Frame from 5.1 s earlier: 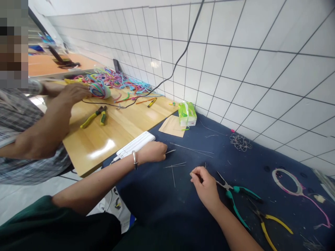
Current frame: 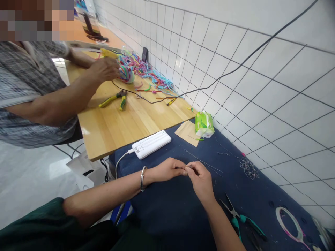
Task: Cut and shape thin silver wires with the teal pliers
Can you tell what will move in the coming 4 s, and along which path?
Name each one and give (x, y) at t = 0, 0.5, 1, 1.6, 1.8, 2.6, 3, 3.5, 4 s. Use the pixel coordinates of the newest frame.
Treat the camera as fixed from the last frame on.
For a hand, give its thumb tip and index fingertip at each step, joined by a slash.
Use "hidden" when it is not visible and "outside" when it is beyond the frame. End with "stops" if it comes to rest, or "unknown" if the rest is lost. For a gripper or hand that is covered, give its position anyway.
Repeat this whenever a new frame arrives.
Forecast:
bundle of short silver wires: (186, 169) (183, 169) (180, 169) (183, 167) (185, 168) (220, 191) (234, 212) (226, 207) (222, 210)
left hand: (187, 173)/(186, 177) (184, 177)/(184, 176) (184, 175)/(182, 175) (179, 169)/(186, 163) (179, 160)/(183, 160) (216, 197)/(215, 205) (232, 217)/(231, 226) (226, 217)/(226, 217) (220, 211)/(219, 214)
right hand: (189, 168)/(187, 169) (187, 169)/(183, 169) (184, 170)/(181, 170) (187, 169)/(182, 170) (186, 170)/(182, 169) (223, 192)/(219, 186) (239, 209)/(234, 208) (231, 211)/(227, 213) (227, 217)/(224, 211)

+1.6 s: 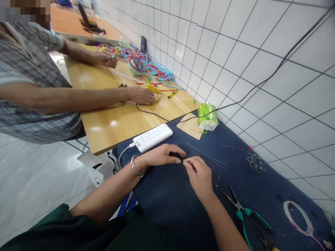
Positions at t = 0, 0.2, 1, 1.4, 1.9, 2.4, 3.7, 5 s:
teal-handled needle-nose pliers: (244, 214) (244, 214) (244, 214) (244, 214) (244, 214) (244, 214) (244, 214) (235, 215)
bundle of short silver wires: (184, 161) (186, 162) (224, 186) (238, 207) (231, 201) (226, 204) (237, 203) (230, 203)
left hand: (181, 163)/(187, 156) (180, 154)/(184, 154) (219, 192)/(219, 200) (236, 212)/(235, 220) (230, 212)/(230, 212) (224, 206)/(223, 209) (237, 215)/(234, 214) (232, 208)/(232, 206)
right hand: (188, 163)/(184, 164) (188, 163)/(184, 163) (227, 187)/(223, 181) (244, 204)/(239, 203) (236, 206)/(231, 207) (231, 212)/(228, 205) (242, 209)/(237, 199) (245, 231)/(250, 211)

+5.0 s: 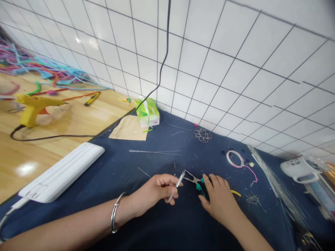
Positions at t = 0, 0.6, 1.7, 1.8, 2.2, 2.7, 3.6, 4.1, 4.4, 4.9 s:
teal-handled needle-nose pliers: (200, 184) (202, 178) (192, 190) (192, 190) (193, 190) (192, 189) (189, 193) (191, 197) (191, 197) (192, 200)
bundle of short silver wires: (177, 185) (175, 186) (175, 193) (174, 194) (174, 194) (174, 193) (170, 197) (171, 200) stops
left hand: (178, 189)/(181, 187) (176, 191)/(179, 188) (175, 199)/(179, 197) (175, 199)/(179, 197) (175, 200)/(178, 197) (175, 199)/(178, 198) (172, 202)/(173, 200) (173, 204)/(174, 203) (173, 204)/(175, 203) (173, 208)/(174, 208)
right hand: (203, 194)/(204, 176) (205, 184)/(205, 178) (196, 203)/(190, 195) (196, 202)/(190, 195) (194, 200)/(192, 198) (191, 200)/(190, 196) (186, 202)/(188, 200) (185, 204)/(189, 205) (189, 207)/(191, 207) (192, 207)/(191, 205)

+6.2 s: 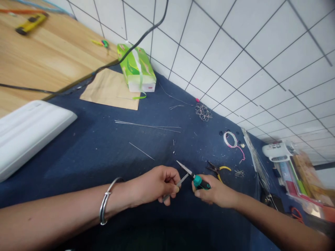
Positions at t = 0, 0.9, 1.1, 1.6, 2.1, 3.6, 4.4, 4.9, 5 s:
teal-handled needle-nose pliers: (197, 181) (205, 183) (210, 182) (220, 180) (211, 178) (204, 194) (205, 192) stops
bundle of short silver wires: (177, 185) (182, 187) (183, 187) (188, 177) (189, 178) (121, 143) (135, 150) (124, 150) (124, 150)
left hand: (179, 190)/(181, 188) (182, 191)/(183, 188) (184, 190)/(185, 187) (186, 179)/(186, 182) (186, 177)/(186, 178) (110, 137)/(117, 137) (126, 140)/(128, 144) (124, 134)/(124, 137) (125, 134)/(125, 138)
right hand: (194, 194)/(197, 193) (198, 193)/(197, 193) (202, 192)/(198, 185) (210, 182)/(210, 167) (201, 177)/(208, 163) (199, 182)/(199, 169) stops

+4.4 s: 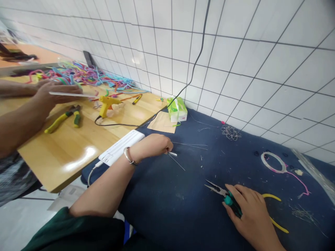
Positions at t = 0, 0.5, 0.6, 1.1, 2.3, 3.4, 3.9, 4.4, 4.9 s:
teal-handled needle-nose pliers: (229, 199) (229, 197) (229, 198) (229, 198) (232, 199) (233, 209) (259, 226) stops
thin silver wire strands: (177, 162) (177, 162) (177, 162) (177, 162) (190, 151) (187, 163) (205, 194) (201, 211) (206, 201)
left hand: (166, 150)/(167, 153) (166, 146)/(166, 149) (167, 145)/(166, 149) (167, 150)/(167, 153) (189, 154)/(192, 154) (187, 166)/(190, 167) (211, 213)/(215, 218) (204, 231)/(209, 230) (202, 217)/(207, 217)
right hand: (228, 203)/(226, 186) (229, 203)/(226, 186) (229, 203)/(226, 186) (229, 203)/(226, 186) (230, 204)/(226, 187) (225, 214)/(225, 190) (225, 211)/(218, 197) (209, 209)/(208, 209) (209, 204)/(208, 208)

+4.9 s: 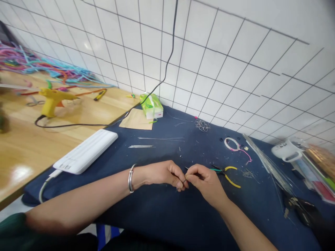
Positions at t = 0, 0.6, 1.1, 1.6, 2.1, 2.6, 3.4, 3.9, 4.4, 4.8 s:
teal-handled needle-nose pliers: (215, 171) (202, 179) (204, 181) (205, 178) (218, 166) (206, 171) (204, 173) (202, 174) (201, 174) (200, 176)
thin silver wire strands: (186, 177) (164, 151) (151, 151) (189, 161) (188, 162) (187, 174) (185, 178) (184, 180) (185, 182) (184, 182)
left hand: (183, 187)/(187, 186) (164, 157)/(166, 158) (154, 157)/(154, 159) (190, 170)/(192, 166) (189, 170)/(192, 164) (189, 179)/(197, 169) (187, 182)/(195, 172) (187, 182)/(195, 174) (187, 185)/(196, 178) (187, 186)/(195, 178)
right hand: (188, 176)/(187, 180) (200, 185)/(196, 176) (208, 193)/(207, 172) (207, 187)/(203, 171) (214, 173)/(210, 163) (206, 181)/(199, 170) (203, 182)/(196, 177) (201, 182)/(195, 179) (199, 182)/(194, 180) (198, 187)/(198, 185)

